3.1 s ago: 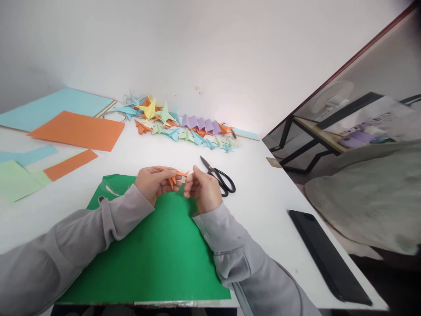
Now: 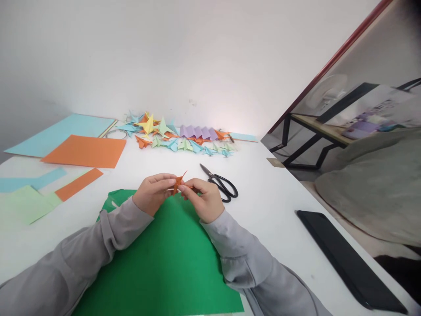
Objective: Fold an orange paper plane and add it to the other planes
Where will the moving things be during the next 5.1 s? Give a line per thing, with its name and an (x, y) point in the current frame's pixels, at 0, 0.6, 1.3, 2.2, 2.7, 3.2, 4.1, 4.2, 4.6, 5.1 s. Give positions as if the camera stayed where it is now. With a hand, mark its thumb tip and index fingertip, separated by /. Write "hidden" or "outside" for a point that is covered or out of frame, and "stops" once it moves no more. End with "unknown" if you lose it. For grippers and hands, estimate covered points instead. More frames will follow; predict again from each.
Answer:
left hand: (180, 184)/(180, 179) (180, 184)/(177, 186) (184, 189)/(180, 193) (182, 186)/(179, 188) (180, 182)/(181, 182) (180, 194)/(184, 174) (184, 194)/(183, 190) (183, 194)/(183, 190) (183, 196)/(182, 189) (184, 192)/(181, 187)
right hand: (179, 186)/(180, 193) (178, 189)/(182, 205) (180, 190)/(179, 205) (184, 190)/(188, 208) (183, 192)/(184, 205) (181, 192)/(184, 204) (181, 190)/(175, 186) (182, 191)/(175, 187) (184, 191)/(177, 187) (185, 191)/(181, 193)

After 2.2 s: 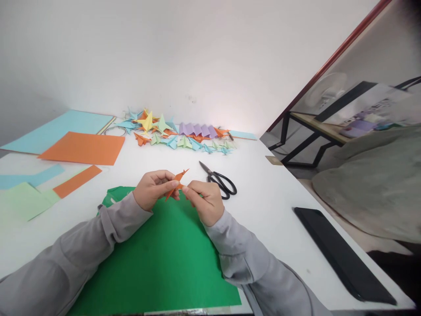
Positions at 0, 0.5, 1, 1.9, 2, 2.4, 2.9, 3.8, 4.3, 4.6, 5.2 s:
small orange folded paper plane: (177, 180) (178, 179) (177, 179) (173, 180) (173, 181) (173, 179) (176, 180) (161, 165) (159, 163) (162, 163) (167, 156)
black scissors: (218, 180) (218, 180) (218, 180) (218, 180) (218, 180) (218, 180) (218, 180) (205, 175) (194, 183) (197, 187) (187, 180)
left hand: (182, 183)/(179, 185) (179, 179)/(180, 179) (179, 191)/(184, 171) (184, 191)/(183, 187) (183, 191)/(182, 187) (183, 192)/(182, 186) (184, 189)/(181, 184) (170, 172)/(168, 170) (170, 168)/(166, 167) (172, 168)/(168, 167) (176, 162)/(173, 161)
right hand: (184, 186)/(188, 204) (183, 189)/(184, 202) (181, 189)/(184, 201) (181, 187)/(175, 183) (181, 188)/(174, 184) (183, 188)/(176, 184) (184, 188)/(180, 190) (212, 177)/(213, 166) (199, 184)/(190, 180) (197, 180)/(184, 180) (195, 169)/(175, 171)

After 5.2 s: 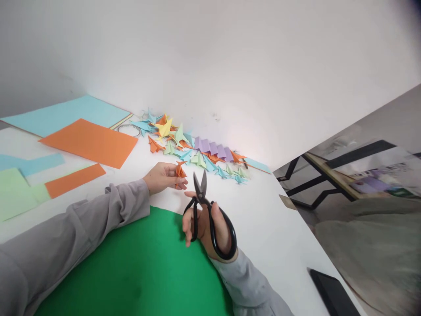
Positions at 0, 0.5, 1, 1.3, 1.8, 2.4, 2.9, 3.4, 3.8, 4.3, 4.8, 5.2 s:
small orange folded paper plane: (180, 171) (181, 175) (183, 178) (184, 182) (186, 182) (181, 182) stops
black scissors: (205, 213) (204, 221) (206, 221) (205, 225) (206, 226) (204, 229) (203, 232) stops
left hand: (190, 181)/(185, 177) (190, 187)/(186, 183) (188, 190)/(186, 185) (186, 192)/(188, 186) (179, 188)/(191, 185) (187, 190)/(184, 191) (186, 194)/(182, 194) stops
right hand: (214, 200)/(186, 191) (208, 204)/(181, 204) (209, 204)/(181, 207) (199, 210)/(182, 213) (196, 211)/(183, 218) (195, 214)/(183, 221) (193, 215)/(197, 243) (192, 217)/(198, 245) (193, 218)/(201, 248) (192, 220)/(202, 249) (192, 219)/(202, 249) (194, 220)/(203, 252)

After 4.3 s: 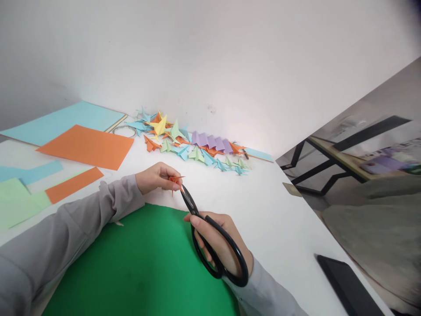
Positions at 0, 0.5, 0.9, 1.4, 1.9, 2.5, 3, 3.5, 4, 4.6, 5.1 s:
small orange folded paper plane: (175, 181) (175, 181) (176, 181) (175, 181) (175, 182) (175, 182) (175, 183) (174, 175) (178, 175) (188, 183) (196, 192)
black scissors: (203, 229) (202, 229) (203, 230) (203, 230) (204, 231) (204, 232) (203, 233) (209, 226) (201, 230) (219, 207) (212, 201)
left hand: (181, 191)/(177, 190) (182, 190)/(176, 190) (183, 191)/(178, 190) (182, 191)/(177, 190) (182, 191)/(178, 191) (182, 192)/(178, 192) (182, 192)/(178, 192) (182, 182)/(178, 187) (181, 171)/(190, 177) (194, 184)/(197, 188) (205, 194)/(199, 204)
right hand: (190, 215)/(202, 243) (190, 215)/(203, 244) (192, 215)/(203, 246) (192, 214)/(204, 245) (191, 215)/(204, 246) (189, 216)/(204, 246) (188, 218)/(206, 249) (194, 211)/(192, 227) (211, 200)/(175, 213) (198, 210)/(215, 192) (205, 205)/(210, 188)

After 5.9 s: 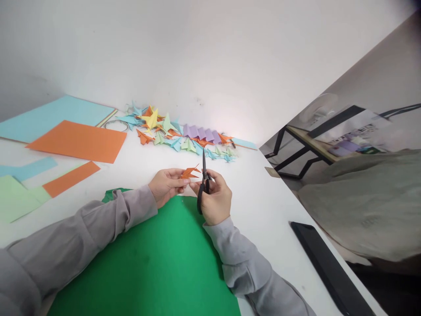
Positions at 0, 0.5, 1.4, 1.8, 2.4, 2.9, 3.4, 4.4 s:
small orange folded paper plane: (187, 174) (187, 172) (189, 172) (189, 177) (190, 180) (191, 179) (189, 180) (180, 164)
black scissors: (204, 181) (203, 183) (206, 184) (202, 184) (201, 184) (201, 187) (201, 189) (195, 208)
left hand: (193, 182)/(192, 174) (191, 179)/(189, 174) (189, 175)/(189, 175) (191, 175)/(192, 179) (190, 176)/(193, 180) (190, 177)/(191, 179) (190, 179)/(191, 179) (178, 166)/(177, 167)
right hand: (189, 182)/(201, 172) (189, 182)/(201, 171) (194, 187)/(204, 174) (195, 189)/(201, 174) (196, 188)/(201, 175) (199, 189)/(201, 177) (199, 191)/(201, 179) (186, 190)/(170, 197)

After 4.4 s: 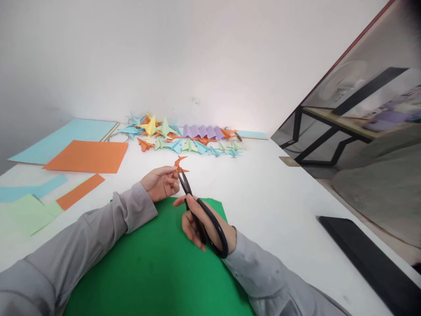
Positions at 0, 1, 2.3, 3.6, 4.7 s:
black scissors: (196, 210) (200, 211) (201, 211) (202, 215) (202, 216)
left hand: (178, 169)/(176, 170) (183, 174)/(183, 169) (179, 175)/(177, 168) (177, 177)/(176, 172) (176, 178)/(177, 172)
right hand: (182, 192)/(171, 201) (183, 193)/(174, 199) (188, 194)/(177, 202) (189, 196)/(179, 212) (188, 196)/(185, 222)

